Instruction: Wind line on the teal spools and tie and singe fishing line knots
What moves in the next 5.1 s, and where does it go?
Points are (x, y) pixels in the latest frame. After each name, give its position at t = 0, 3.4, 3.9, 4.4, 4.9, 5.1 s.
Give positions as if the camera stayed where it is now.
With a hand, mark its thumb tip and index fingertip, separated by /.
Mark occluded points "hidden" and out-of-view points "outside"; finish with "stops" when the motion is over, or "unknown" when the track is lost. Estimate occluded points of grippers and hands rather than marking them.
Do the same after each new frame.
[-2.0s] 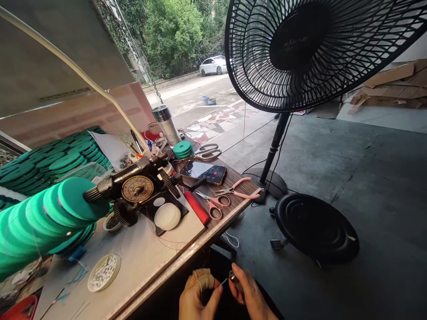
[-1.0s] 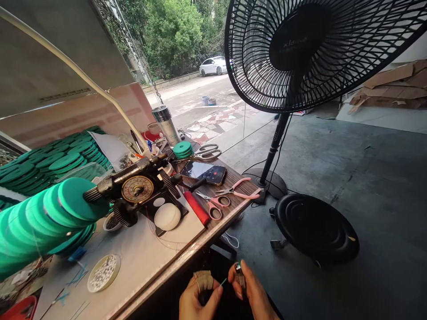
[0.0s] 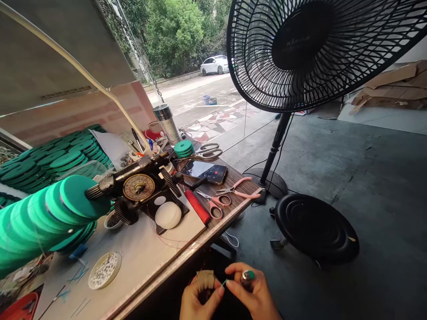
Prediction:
lighter with green button: (248, 279) (239, 296) (248, 272) (237, 279) (235, 279) (239, 276)
short teal tube: hidden (213, 304) (222, 283) (225, 280) stops
right hand: (226, 279)/(224, 278) (215, 300)/(214, 309) (230, 271)/(231, 283) (236, 259)/(239, 293) (234, 259)/(241, 296) (239, 257)/(240, 292)

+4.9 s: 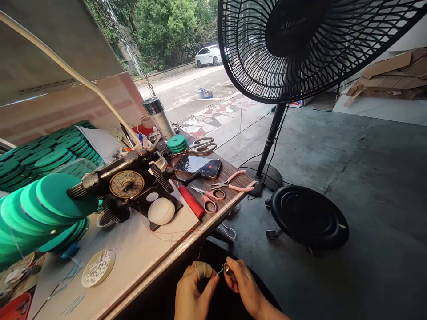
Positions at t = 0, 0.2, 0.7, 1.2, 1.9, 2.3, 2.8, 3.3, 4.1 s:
lighter with green button: (229, 271) (233, 268) (235, 262) (228, 264) (237, 264) (237, 265) (232, 264) (230, 271) (235, 261)
left hand: (217, 272)/(217, 285) (217, 273)/(216, 284) (217, 275)/(216, 281) (216, 271)/(218, 277) (213, 274)/(215, 274) (214, 276)/(215, 274) (214, 273)/(214, 277) (216, 275)/(216, 277) (218, 275)/(217, 283)
right hand: (228, 252)/(235, 286) (233, 250)/(234, 282) (221, 265)/(220, 273) (219, 267)/(220, 276) (219, 263)/(221, 273) (218, 265)/(221, 275) (230, 253)/(227, 276) (231, 252)/(235, 285) (228, 261)/(223, 270)

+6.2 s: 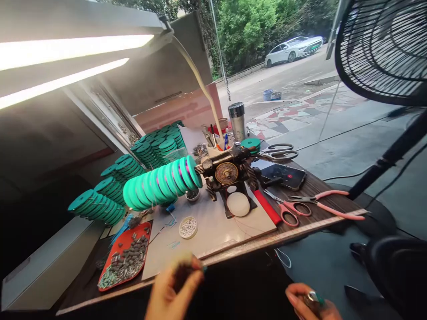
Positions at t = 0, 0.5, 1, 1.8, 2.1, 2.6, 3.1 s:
lighter with green button: hidden (304, 291) (320, 289) (318, 288) (324, 287) (319, 290) (319, 296)
short teal tube: (204, 268) (276, 283) (287, 280) stops
left hand: (201, 266)/(199, 263) (280, 286)/(269, 270) (235, 256)/(229, 242) (279, 283)/(281, 286) (280, 277)/(282, 287) (283, 279)/(280, 289) (289, 280)/(284, 289)

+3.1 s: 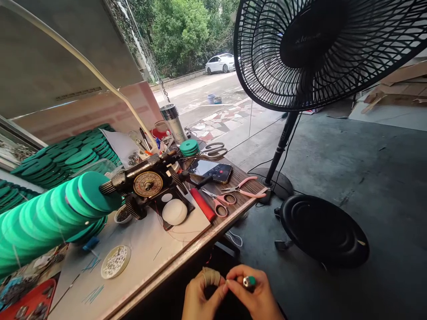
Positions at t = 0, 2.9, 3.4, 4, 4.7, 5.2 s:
lighter with green button: (249, 283) hidden hidden (248, 269) (249, 270) (249, 273)

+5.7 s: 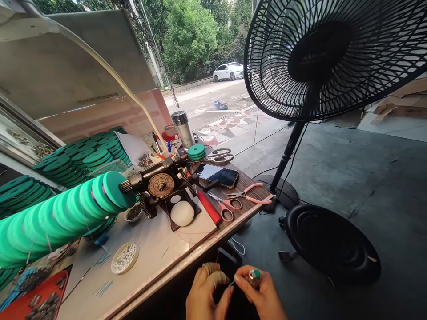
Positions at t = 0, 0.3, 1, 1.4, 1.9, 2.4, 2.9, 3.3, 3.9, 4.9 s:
lighter with green button: (254, 277) (250, 270) (243, 281) (241, 281) (248, 278) (240, 274) (250, 273) (246, 281) (252, 274) (240, 282)
left hand: (231, 283)/(228, 283) (227, 282)/(225, 290) (230, 280)/(227, 291) (230, 280)/(227, 291) (228, 281)/(226, 293) (233, 279)/(233, 282) (229, 281)/(229, 288) (230, 288)/(224, 266) (229, 283)/(227, 290) (231, 282)/(228, 291)
right hand: (234, 274)/(237, 286) (245, 263)/(241, 284) (243, 261)/(247, 298) (241, 261)/(247, 297) (231, 278)/(231, 286) (234, 276)/(241, 304) (236, 274)/(232, 279) (229, 285)/(233, 293) (233, 271)/(235, 283) (241, 263)/(243, 294)

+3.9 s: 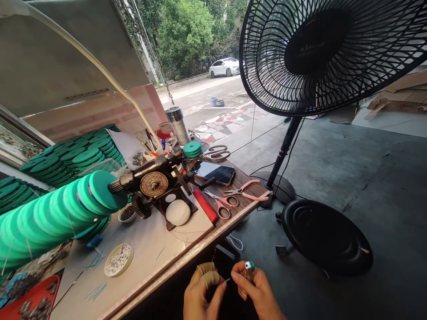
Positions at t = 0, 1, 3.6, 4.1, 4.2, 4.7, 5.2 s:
lighter with green button: (249, 271) (238, 279) hidden hidden hidden (239, 287) (247, 281)
short teal tube: hidden hidden hidden hidden hidden (213, 296) (224, 288)
left hand: (226, 281)/(224, 288) (228, 280)/(225, 289) (74, 317)/(83, 313) (80, 289)/(86, 288) (77, 299)/(84, 298) (207, 297)/(207, 287) (220, 291)/(220, 292)
right hand: (230, 270)/(232, 281) (238, 261)/(240, 291) unknown

